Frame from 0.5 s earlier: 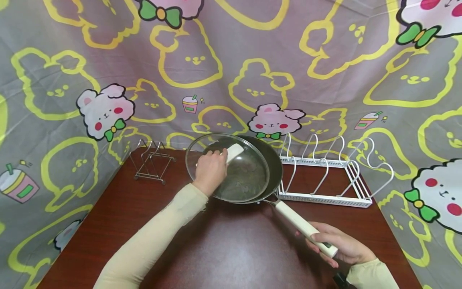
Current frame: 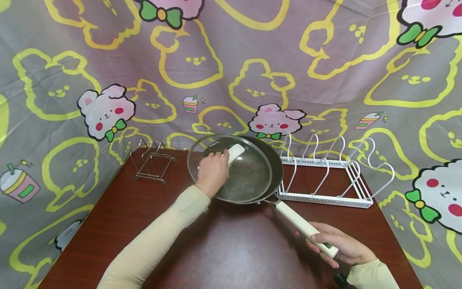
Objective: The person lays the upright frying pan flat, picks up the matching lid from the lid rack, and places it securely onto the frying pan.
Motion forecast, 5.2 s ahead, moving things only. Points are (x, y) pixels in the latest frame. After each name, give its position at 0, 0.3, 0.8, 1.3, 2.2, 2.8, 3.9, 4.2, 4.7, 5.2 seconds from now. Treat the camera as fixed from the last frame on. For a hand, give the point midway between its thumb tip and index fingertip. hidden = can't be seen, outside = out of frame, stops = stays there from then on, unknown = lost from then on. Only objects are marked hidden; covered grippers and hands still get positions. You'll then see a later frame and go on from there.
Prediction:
glass pan lid with white handle: (230, 169) (230, 169) (231, 169) (232, 169) (233, 169) (235, 170) (238, 169) stops

